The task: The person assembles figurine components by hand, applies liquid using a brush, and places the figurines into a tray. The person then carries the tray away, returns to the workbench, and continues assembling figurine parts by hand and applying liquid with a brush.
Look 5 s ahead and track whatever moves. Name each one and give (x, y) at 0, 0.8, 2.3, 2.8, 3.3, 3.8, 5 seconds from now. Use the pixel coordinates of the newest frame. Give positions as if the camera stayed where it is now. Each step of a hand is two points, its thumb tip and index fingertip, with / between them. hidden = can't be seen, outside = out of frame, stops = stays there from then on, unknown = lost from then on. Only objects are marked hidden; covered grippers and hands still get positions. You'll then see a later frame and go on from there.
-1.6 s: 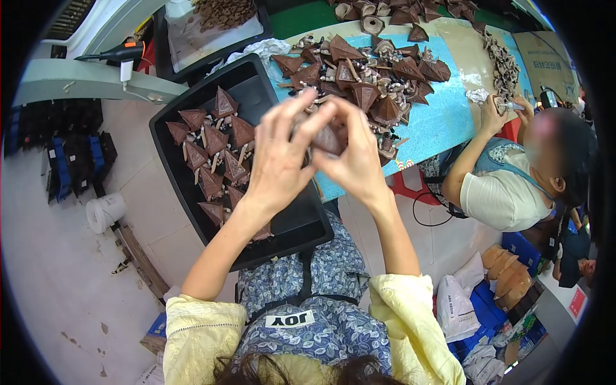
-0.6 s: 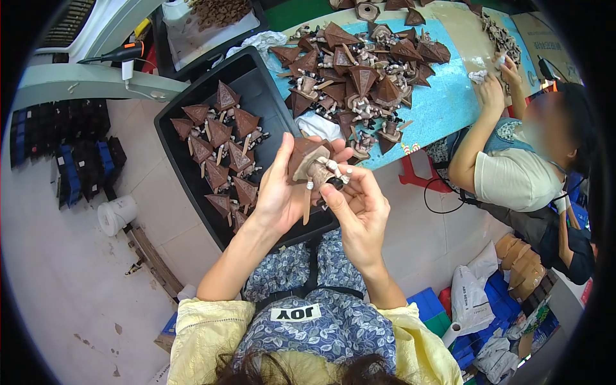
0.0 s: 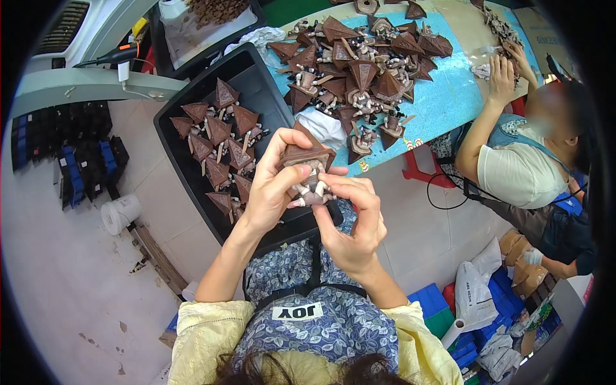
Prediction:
brown pyramid-headed figurine: (309, 166) (243, 133) (258, 143) stops
brown pyramid-headed figurine: hidden hidden (321, 159) (295, 164) (307, 157) (307, 159) (264, 175)
left hand: (305, 165)/(310, 142) (265, 145)/(254, 128) (310, 181)/(306, 140) (271, 141)/(290, 126) (278, 127)/(310, 139) (271, 135)/(304, 135) (282, 191)/(264, 154)
right hand: (313, 199)/(336, 182) (322, 155)/(326, 145) (343, 156)/(339, 141) (322, 180)/(318, 161) (315, 205)/(319, 211) (317, 180)/(344, 154) (331, 181)/(337, 170)

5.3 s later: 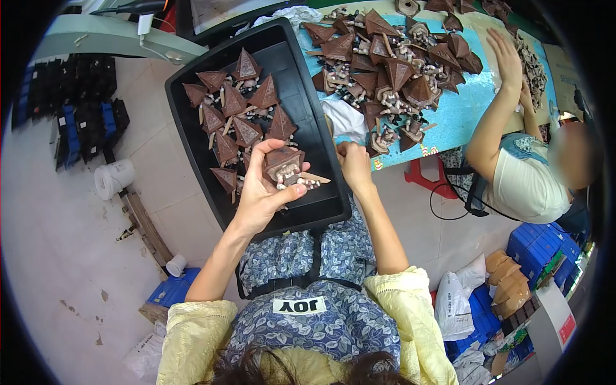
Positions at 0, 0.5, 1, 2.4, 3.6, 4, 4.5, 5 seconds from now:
brown pyramid-headed figurine: (285, 167) (294, 173) (303, 179) (310, 183) (315, 193) stops
left hand: (303, 187)/(282, 143) (327, 207)/(304, 148) (334, 209)/(310, 153) (341, 214)/(314, 152) (344, 229)/(327, 158) (345, 228)/(329, 158) (346, 227)/(323, 154) (343, 224)/(317, 147)
right hand: (335, 151)/(340, 150) (362, 225)/(364, 211) (343, 214)/(349, 207) (352, 202)/(357, 193) (348, 219)/(353, 214) (344, 217)/(352, 211) (346, 210)/(352, 206) (336, 221)/(343, 212)

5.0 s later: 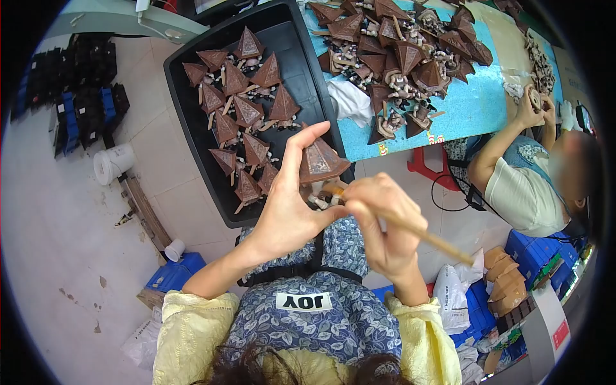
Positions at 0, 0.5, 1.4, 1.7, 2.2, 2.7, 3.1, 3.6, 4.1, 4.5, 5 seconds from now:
brown pyramid-headed figurine: (321, 167) (327, 168) (281, 143) (290, 136) stops
brown pyramid-headed figurine: (426, 76) (426, 76) (426, 76) (426, 76) (426, 76) (434, 78) (363, 89) (323, 121) (320, 146) (309, 172) (286, 168)
wooden-handled brush: (398, 223) (415, 218) (347, 115) (350, 108) stops
left hand: (348, 209)/(323, 125) (355, 220)/(330, 130) (301, 169)/(279, 115) (312, 167)/(296, 131) (306, 181)/(289, 146) (375, 133)/(364, 87) (335, 56)/(367, 74) (291, 86)/(333, 89) (283, 112)/(327, 107) (310, 167)/(310, 146) (303, 185)/(294, 163)
right hand: (342, 205)/(350, 195) (364, 203)/(372, 195) (346, 124)/(356, 124) (365, 134)/(367, 133) (273, 116)/(285, 86) (419, 83)/(442, 71) (402, 118)/(430, 96) (340, 170)/(397, 125) (327, 195)/(337, 180) (320, 208)/(344, 188) (391, 134)/(409, 125)

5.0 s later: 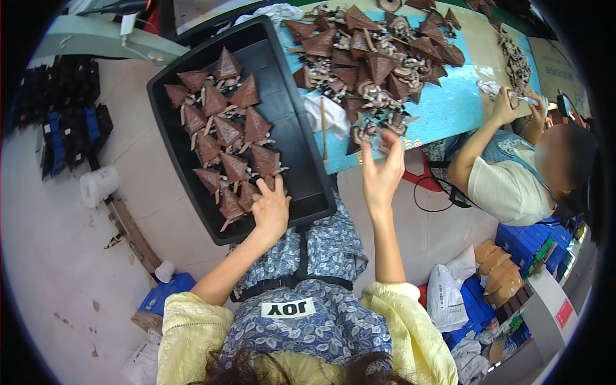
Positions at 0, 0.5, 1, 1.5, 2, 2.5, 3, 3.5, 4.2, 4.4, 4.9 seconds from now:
brown pyramid-headed figurine: (372, 94) (389, 97) (343, 141) (335, 162) (258, 71) (255, 47) (255, 53) stops
brown pyramid-headed figurine: (319, 44) (319, 44) (319, 44) (319, 44) (319, 44) (315, 42) (326, 50) (325, 101) (339, 138) (332, 140) (330, 146)
left hand: (286, 199)/(276, 178) (305, 190)/(292, 159) (312, 108)/(345, 117) (314, 141)/(338, 132) (270, 73)/(251, 58) (263, 65)/(257, 38) (340, 66)/(324, 32) (296, 80)/(336, 79) (331, 125)/(345, 104) (328, 130)/(334, 113) (302, 119)/(346, 127)
right hand: (366, 143)/(382, 133) (382, 113)/(394, 104) (358, 161)/(339, 180) (336, 200)/(355, 185) (344, 168)/(359, 154) (321, 46)/(318, 27) (371, 56)/(390, 8) (345, 138)/(364, 110) (356, 175)/(387, 154) (347, 178)/(371, 159) (353, 162)/(377, 151)

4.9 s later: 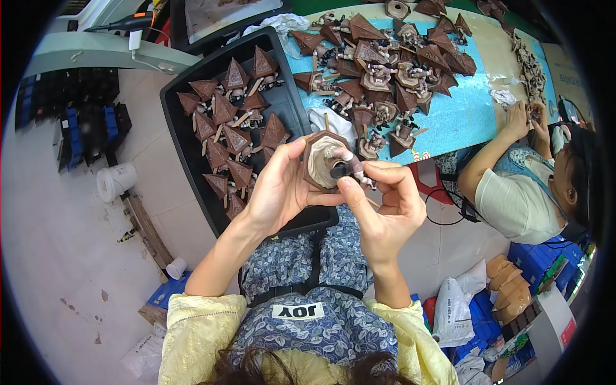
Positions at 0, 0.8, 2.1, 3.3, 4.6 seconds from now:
brown pyramid-headed figurine: (326, 161) (287, 177) (298, 198) (282, 94) (268, 88)
wooden-handled brush: (326, 123) (326, 123) (377, 210) (343, 139) hidden
left hand: (295, 135)/(341, 142) (291, 180)/(289, 159) (320, 219)/(309, 184) (284, 101)/(271, 77) (243, 102)/(230, 98)
right hand: (343, 179)/(368, 169) (339, 159)/(346, 158) (329, 202)/(336, 198) (344, 144)/(354, 137) (274, 119)/(275, 114)

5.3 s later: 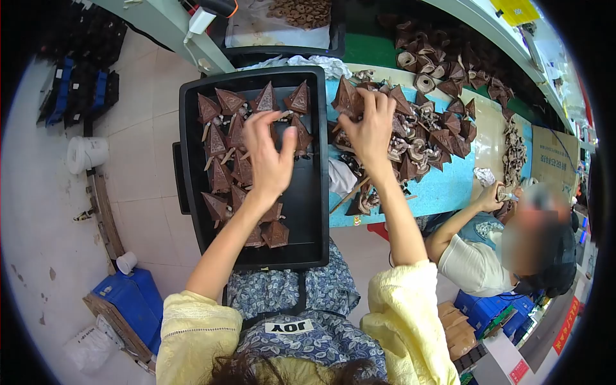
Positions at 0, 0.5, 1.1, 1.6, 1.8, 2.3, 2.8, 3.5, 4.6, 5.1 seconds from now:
brown pyramid-headed figurine: (347, 99) (341, 191) (352, 228) (293, 198) (301, 162) (309, 165) stops
brown pyramid-headed figurine: (342, 138) (342, 138) (342, 138) (342, 138) (342, 138) (344, 134) (341, 133) (366, 127) (367, 224) (306, 206)
left hand: (295, 129)/(273, 111) (320, 153)/(349, 170) (338, 190)/(363, 196) (302, 203)/(292, 177) (312, 187)/(309, 164) (309, 181)/(305, 153) (322, 178)/(319, 161) (328, 160)/(326, 155) (352, 182)/(375, 189) (312, 205)/(309, 187)
right hand: (346, 116)/(360, 92) (342, 215)/(356, 195) (338, 254)/(361, 252) (325, 231)/(340, 223) (340, 201)/(351, 195) (355, 141)/(357, 134) (353, 137)/(357, 129) (367, 143)/(376, 141) (361, 252)/(382, 241) (338, 240)/(353, 230)

